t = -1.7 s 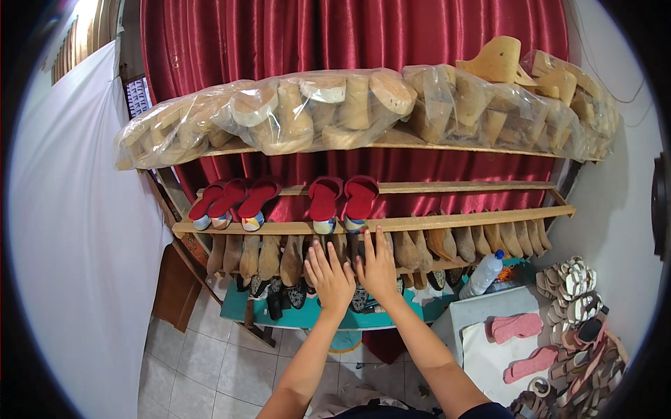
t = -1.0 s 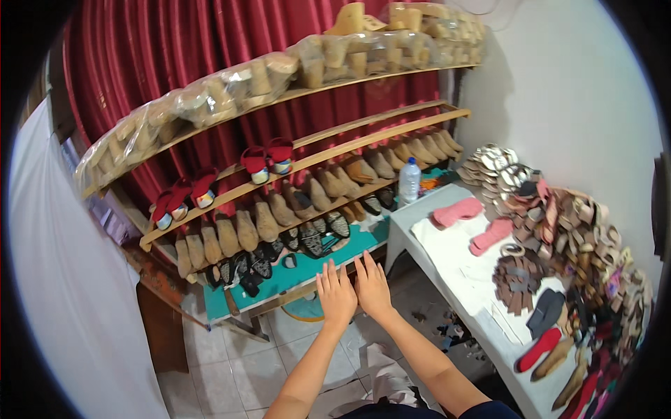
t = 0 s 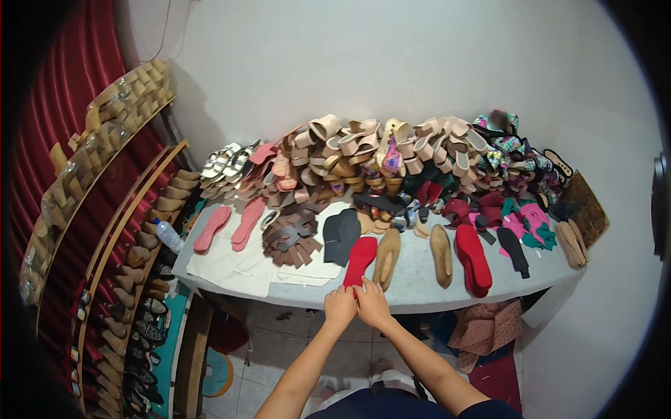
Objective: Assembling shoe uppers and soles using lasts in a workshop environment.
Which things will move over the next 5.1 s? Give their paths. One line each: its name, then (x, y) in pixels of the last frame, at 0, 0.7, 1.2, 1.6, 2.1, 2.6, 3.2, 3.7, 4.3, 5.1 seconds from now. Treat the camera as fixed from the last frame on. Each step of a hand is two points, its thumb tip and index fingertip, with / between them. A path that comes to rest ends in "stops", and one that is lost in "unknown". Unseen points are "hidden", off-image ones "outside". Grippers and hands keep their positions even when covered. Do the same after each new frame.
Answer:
stack of red insoles: (473, 260) (473, 260) (473, 255) (470, 258) (473, 257) (470, 259) (471, 259) (471, 259) (488, 251) (502, 245)
left hand: (354, 297)/(349, 292) (403, 271)/(401, 262) (444, 264)/(444, 254) (463, 262)/(461, 255) (474, 264)/(468, 257) (470, 268)/(457, 262) (476, 266)/(462, 259) (478, 264)/(464, 258) (484, 238)/(463, 224) (497, 246)/(481, 222)
right hand: (356, 299)/(356, 285) (411, 268)/(411, 259) (471, 267)/(477, 256) (466, 272)/(480, 257) (474, 270)/(479, 260) (474, 273)/(477, 258) (475, 274)/(474, 262) (477, 272)/(475, 261) (482, 253)/(475, 242) (501, 212)/(490, 208)

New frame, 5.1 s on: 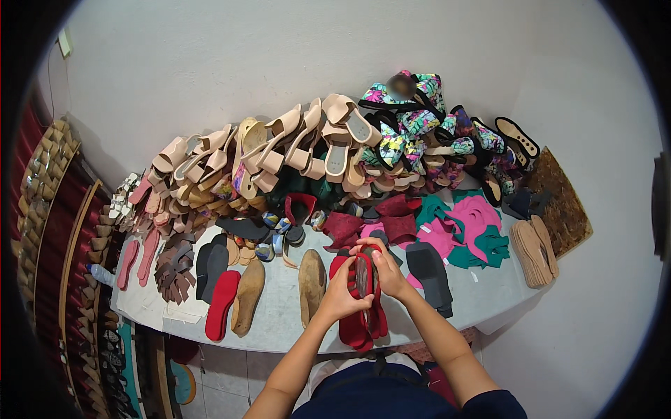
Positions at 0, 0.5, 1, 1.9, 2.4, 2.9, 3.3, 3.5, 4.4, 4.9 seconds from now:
stack of red insoles: (354, 317) (354, 317) (354, 302) (339, 299) stops
red insole: (367, 293) (368, 293) (379, 288) (377, 306) (361, 299) (295, 297) (274, 300) (273, 299) (284, 285) (285, 280)
wooden shoe last: (311, 287) (311, 287) (311, 287) (311, 287) (311, 287) (311, 287) (309, 289) (312, 286) (275, 280) (269, 282)
left hand: (372, 299)/(353, 258) (369, 301)/(355, 261) (345, 281)/(348, 261) (375, 290)/(371, 283) (340, 278)/(373, 282) (270, 283)/(302, 277) (250, 287)/(279, 282) (252, 282)/(281, 282) (265, 273)/(297, 281) (255, 265)/(286, 268)
right hand: (375, 252)/(361, 242) (374, 256)/(361, 248) (389, 243)/(371, 239) (386, 247)/(389, 251) (383, 263)/(374, 269) (355, 275)/(352, 273) (300, 304)/(315, 281) (308, 307)/(319, 280) (268, 313)/(280, 286) (327, 235)/(338, 218)

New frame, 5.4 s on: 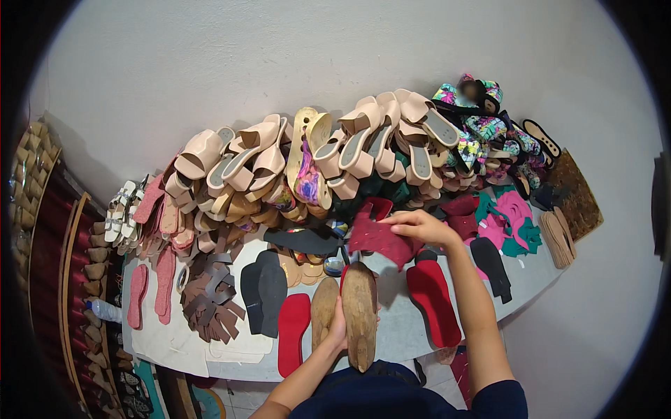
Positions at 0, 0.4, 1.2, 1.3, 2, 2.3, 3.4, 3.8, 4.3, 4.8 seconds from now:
red insole: (345, 285) hidden hidden hidden hidden hidden hidden hidden (359, 278) (358, 278)
wooden shoe last: (360, 315) (362, 330) (369, 333) (369, 333) (368, 331) (364, 334) (371, 328) stops
maroon shoe upper: (382, 239) (363, 295) (373, 296) (374, 297) (322, 248) (360, 275) (367, 298) (370, 298) (365, 299) (364, 300)
left hand: (336, 296)/(372, 300) (340, 305)/(373, 308) (340, 307)/(380, 310) (344, 307)/(381, 310) (350, 305)/(379, 306) (348, 306)/(373, 306) (345, 306)/(373, 308) (348, 309)/(378, 320) (340, 311)/(366, 312) (344, 315)/(355, 310)
right hand: (393, 235)/(382, 228) (373, 282)/(356, 279) (389, 284)/(378, 280) (382, 283)/(375, 276) (352, 277)/(355, 237) (364, 305)/(369, 269) (390, 290)/(379, 288) (395, 293)/(386, 290) (390, 290)/(382, 290) (384, 290)/(377, 289)

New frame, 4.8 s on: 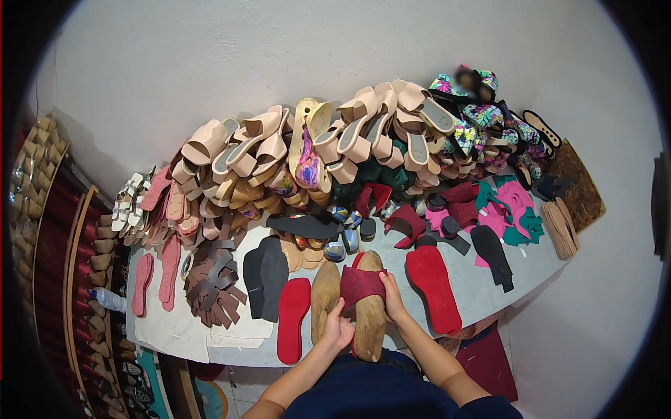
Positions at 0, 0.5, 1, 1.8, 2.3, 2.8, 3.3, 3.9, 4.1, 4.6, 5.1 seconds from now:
red insole: (356, 262) (361, 259) (358, 261) (349, 263) (335, 266) (339, 265) (346, 263) (342, 264) (345, 263) (346, 264) (363, 263)
wooden shoe last: (369, 308) (372, 308) (370, 309) (365, 310) (356, 311) (359, 311) (362, 309) (362, 310) (363, 310) (362, 309) (354, 309)
maroon shoe upper: (363, 284) (362, 282) (359, 287) (361, 286) (350, 288) (352, 288) (356, 286) stops
left hand: (342, 298)/(354, 294) (339, 291)/(344, 281) (339, 281)/(342, 275) (346, 273)/(358, 270) (341, 263)/(357, 258) (345, 256)/(368, 254) (328, 277)/(340, 275) (340, 307)/(337, 288) (343, 309)/(343, 295) (349, 311)/(353, 295) (344, 305)/(346, 294)
right hand: (383, 273)/(376, 272) (386, 274)/(378, 271) (383, 274)/(375, 271) (376, 275)/(368, 270) (365, 276)/(358, 269) (368, 272)/(362, 264) (373, 275)/(366, 271) (371, 275)/(363, 272) (373, 275)/(366, 273) (374, 274)/(369, 272) (366, 279)/(376, 270)

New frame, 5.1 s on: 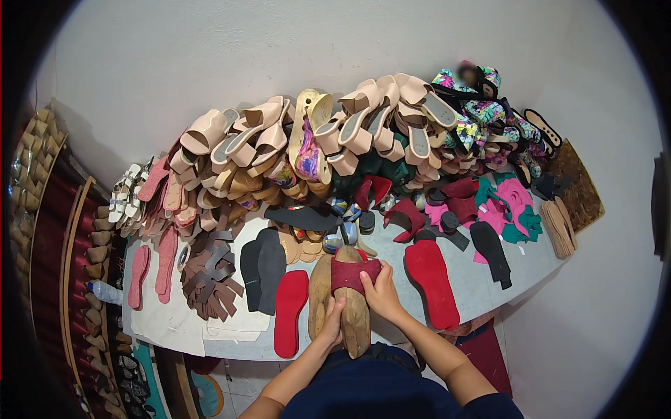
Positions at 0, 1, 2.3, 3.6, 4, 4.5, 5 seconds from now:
red insole: (362, 257) hidden hidden (347, 325) (343, 327) (326, 289) (322, 272)
wooden shoe last: (352, 303) (353, 299) (352, 297) (357, 301) (350, 301) (354, 290) (389, 279)
maroon shoe upper: (354, 274) (352, 268) (343, 268) (340, 272) (334, 273) (309, 240) (298, 239)
left hand: (343, 298)/(344, 287) (342, 291)/(356, 292) (340, 292)/(343, 287) (314, 255)/(351, 257) (309, 264)/(344, 262) (284, 236)/(316, 228) (269, 238)/(306, 224)
right hand: (365, 273)/(375, 264) (373, 245)/(367, 251) (368, 286)/(362, 277) (365, 280)/(341, 291) (368, 303)/(358, 287) (372, 312)/(359, 280) (382, 307)/(401, 280)

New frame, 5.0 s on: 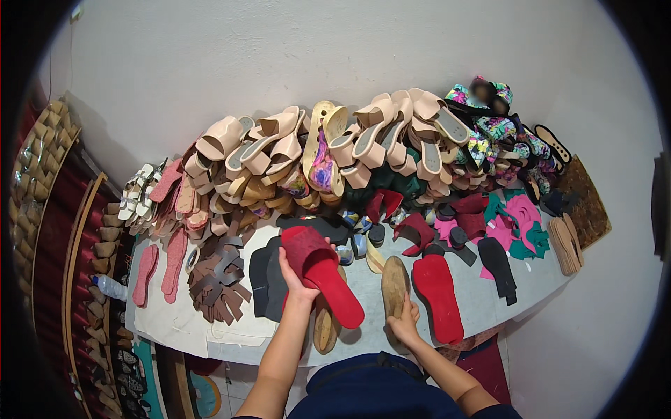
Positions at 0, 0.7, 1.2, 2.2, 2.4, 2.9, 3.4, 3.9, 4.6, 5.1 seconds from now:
red insole: (329, 283) (366, 287) (366, 289) (363, 292) (362, 292) (361, 290) (361, 286) (355, 286) (360, 289) (362, 290)
wooden shoe last: (395, 292) (392, 307) stops
maroon shoe upper: (307, 249) (360, 253) (360, 254) (358, 259) (356, 257) (352, 256) (350, 253) (352, 253) (351, 260) (353, 260)
left hand: (279, 247)/(316, 236) (319, 268)/(316, 252) (346, 282)/(341, 265) (356, 278)/(357, 271) (354, 277)/(354, 269) (349, 275)/(350, 274) (347, 273)/(349, 271) (343, 272)/(344, 268) (344, 277)/(347, 274) (347, 276)/(350, 274)
right hand: (387, 319)/(407, 293) (375, 272)/(375, 263) (375, 274)/(373, 266) (370, 279)/(374, 272) (370, 278)/(373, 270) (375, 275)/(376, 255) (383, 265)/(379, 243) (385, 271)/(385, 252) (372, 283)/(362, 268) (374, 285)/(366, 272)

